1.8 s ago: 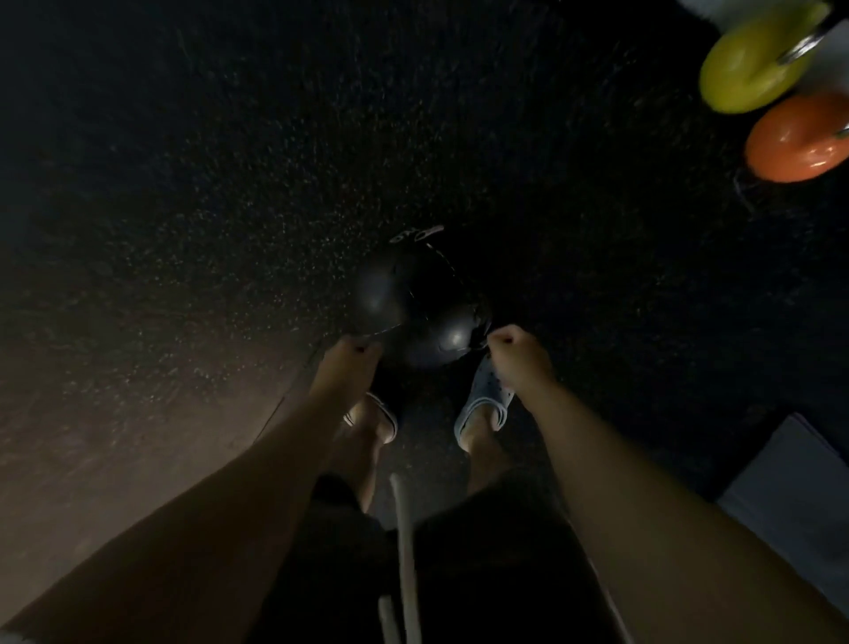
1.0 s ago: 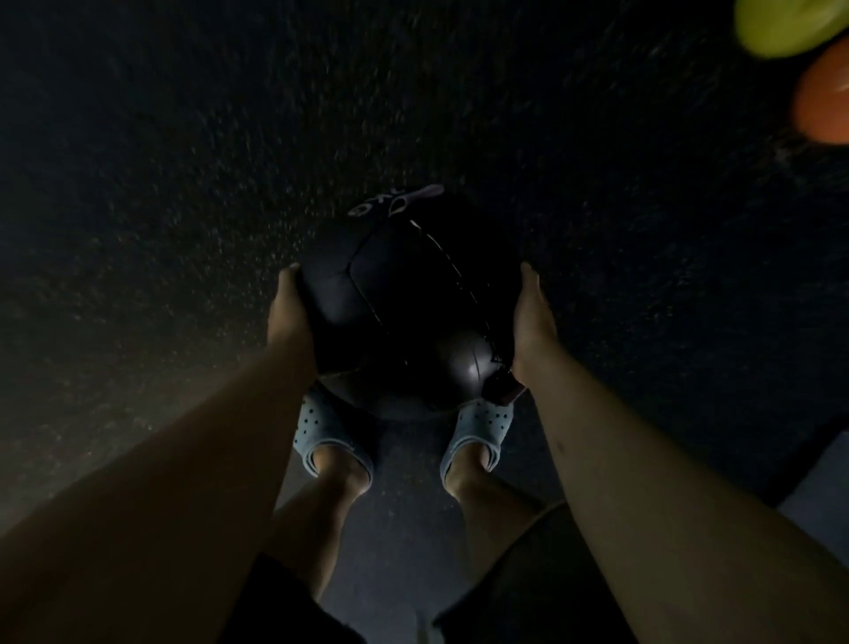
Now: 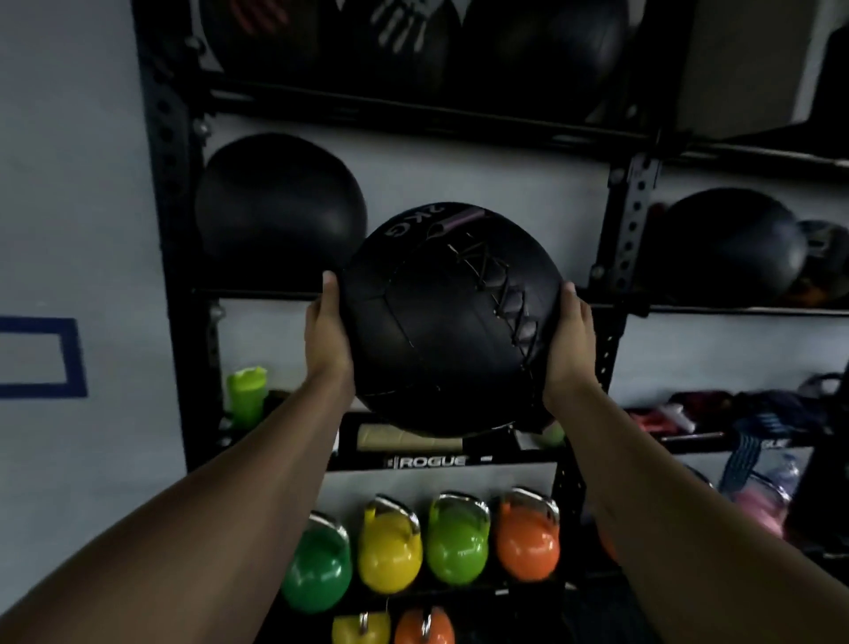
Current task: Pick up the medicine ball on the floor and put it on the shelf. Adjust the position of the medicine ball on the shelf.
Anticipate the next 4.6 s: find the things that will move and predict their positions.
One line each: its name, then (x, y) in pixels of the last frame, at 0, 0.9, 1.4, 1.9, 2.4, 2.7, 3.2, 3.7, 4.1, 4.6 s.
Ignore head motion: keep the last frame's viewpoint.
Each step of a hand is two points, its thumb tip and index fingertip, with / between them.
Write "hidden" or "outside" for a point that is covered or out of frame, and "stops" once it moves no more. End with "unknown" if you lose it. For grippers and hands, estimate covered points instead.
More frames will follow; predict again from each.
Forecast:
black 2KG medicine ball: (450, 319) (438, 225) (443, 237) (444, 235) (458, 231) stops
large black medicine ball: (544, 46) (544, 46) (544, 46) (544, 46) (544, 46) (544, 46) (546, 51) (541, 48) (539, 44) (570, 15)
left hand: (336, 274)/(356, 291) (400, 180)/(387, 184) (422, 186)/(410, 180) (421, 183)/(408, 177) (499, 139)/(498, 139) (554, 119)/(551, 115) (542, 10)/outside outside outside outside
right hand: (567, 287)/(549, 290) (490, 190)/(487, 190) (475, 194)/(470, 197) (482, 188)/(476, 195) (571, 141)/(558, 146) (625, 125)/(612, 129) (630, 43)/(628, 44) (629, 26)/(599, 37) (632, 32)/(602, 33) (679, 8)/(650, 2)

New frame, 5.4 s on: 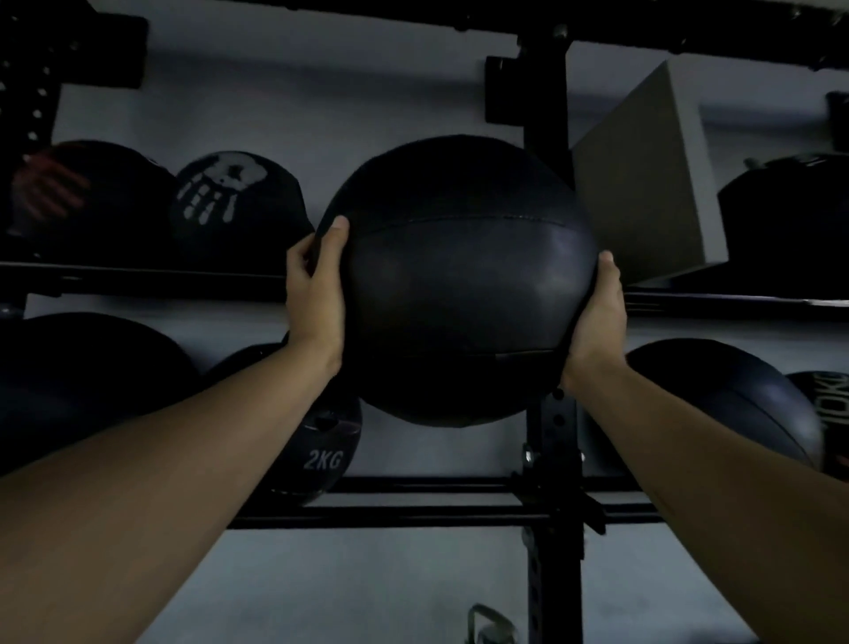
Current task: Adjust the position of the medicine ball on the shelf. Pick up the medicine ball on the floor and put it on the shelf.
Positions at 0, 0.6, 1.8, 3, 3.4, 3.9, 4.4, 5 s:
large black medicine ball: (458, 280) (462, 363) (452, 414) hidden hidden hidden hidden hidden
left hand: (345, 223)/(331, 230) (364, 336)/(349, 337) (409, 366)/(385, 357) unknown
right hand: (599, 253)/(579, 252) (584, 338)/(559, 335) (522, 375)/(527, 357) unknown

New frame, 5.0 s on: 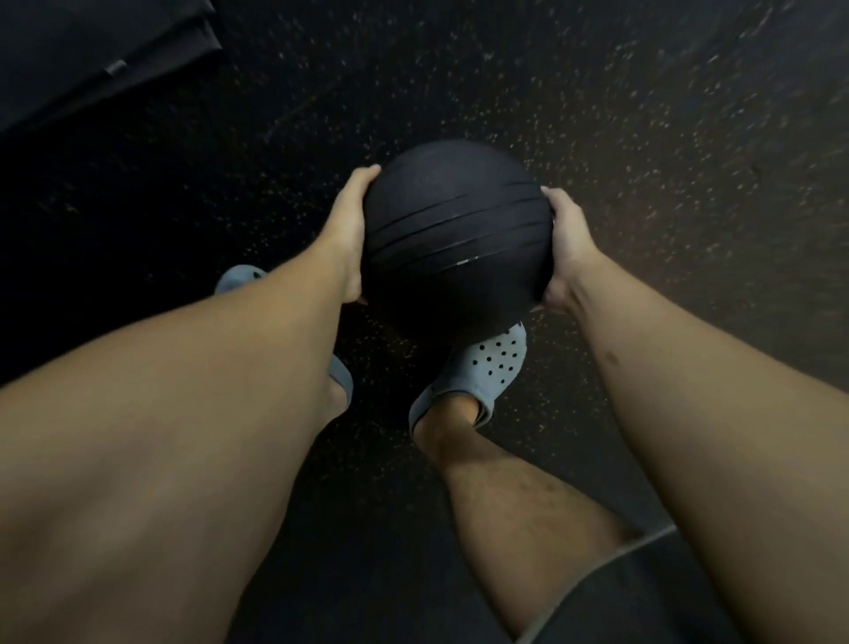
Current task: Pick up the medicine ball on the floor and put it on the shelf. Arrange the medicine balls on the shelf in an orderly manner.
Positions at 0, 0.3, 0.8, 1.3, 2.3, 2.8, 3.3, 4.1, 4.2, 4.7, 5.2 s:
small black ribbed slam ball: (456, 240) (436, 222) hidden hidden hidden hidden hidden hidden hidden hidden hidden
left hand: (381, 166)/(413, 208) (228, 36)/(335, 123) unknown
right hand: (537, 189)/(494, 217) (601, 25)/(518, 121) unknown

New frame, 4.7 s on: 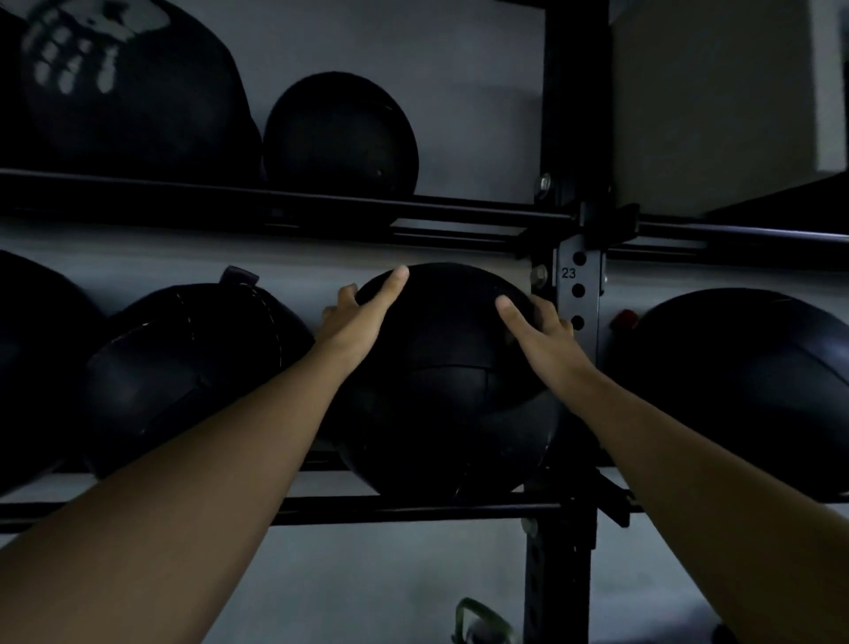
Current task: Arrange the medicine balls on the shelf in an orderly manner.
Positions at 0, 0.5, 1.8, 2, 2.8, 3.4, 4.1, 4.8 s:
black 2KG medicine ball: (196, 385) (196, 385) (196, 385) (196, 385) (196, 385) (196, 385) (211, 393) (212, 395)
left hand: (397, 260)/(359, 283) (367, 275)/(360, 313) (383, 286)/(349, 305) (372, 290)/(357, 308) (394, 300)/(373, 283) (145, 287)/(144, 280) (134, 292)/(115, 310) (152, 285)/(149, 291)
right hand: (501, 294)/(526, 292) (518, 302)/(523, 288) (473, 274)/(473, 269) (470, 283)/(478, 274) (467, 314)/(474, 281) (231, 311)/(258, 292) (205, 288)/(236, 280) (200, 288)/(218, 283)

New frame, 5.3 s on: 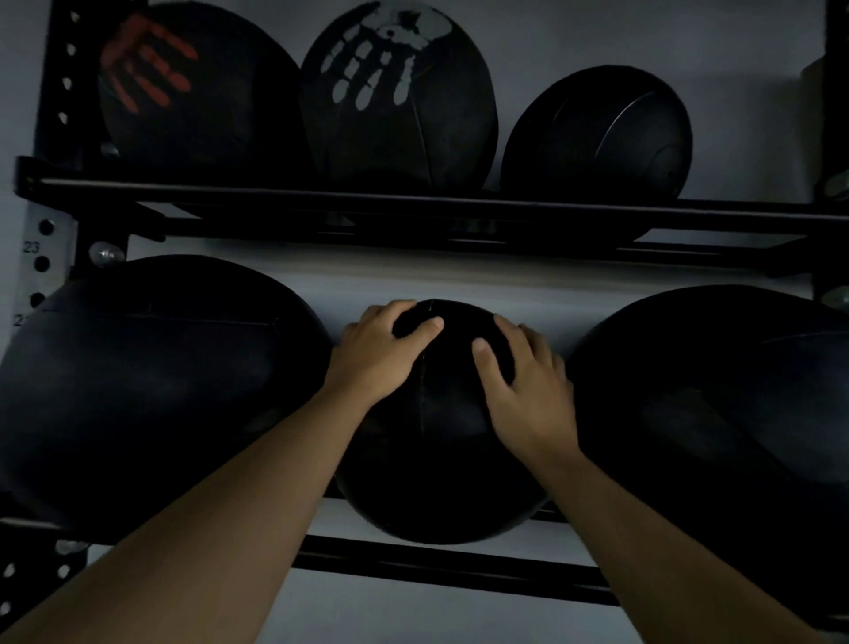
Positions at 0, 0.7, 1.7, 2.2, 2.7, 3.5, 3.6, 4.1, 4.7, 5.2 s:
black 2KG medicine ball: (444, 422) (448, 428) (447, 378) stops
left hand: (440, 314)/(419, 300) (431, 332)/(417, 309) (62, 281)/(83, 266) (277, 155)/(289, 146) (591, 63)/(565, 51) (586, 85)/(565, 68) (587, 86)/(564, 69) (593, 98)/(568, 67) (483, 119)/(493, 68) (356, 132)/(350, 42)
right hand: (482, 343)/(493, 318) (481, 361)/(491, 330) (111, 304)/(174, 265) (446, 118)/(451, 136) (707, 83)/(697, 100) (651, 64)/(639, 81) (653, 63)/(636, 79) (646, 71)/(636, 56) (519, 67)/(512, 58) (376, 85)/(397, 24)

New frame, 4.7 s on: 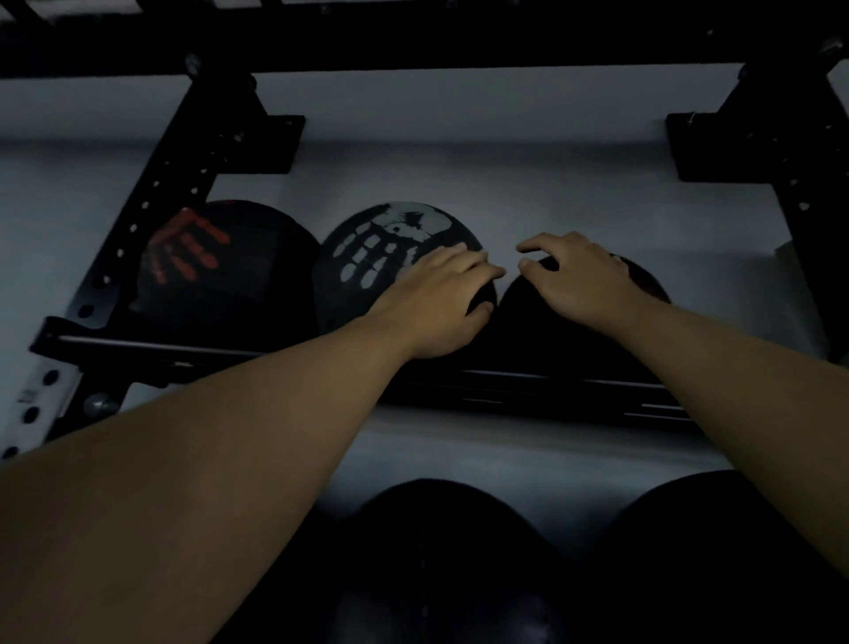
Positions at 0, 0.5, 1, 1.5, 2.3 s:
left hand: (480, 299)/(489, 256) (360, 306)/(362, 235) (298, 261)/(310, 220) (161, 254)/(173, 220) (155, 288)/(157, 244)
right hand: (512, 257)/(506, 247) (382, 269)/(404, 222) (341, 235)/(366, 213) (174, 241)/(205, 208) (181, 283)/(219, 240)

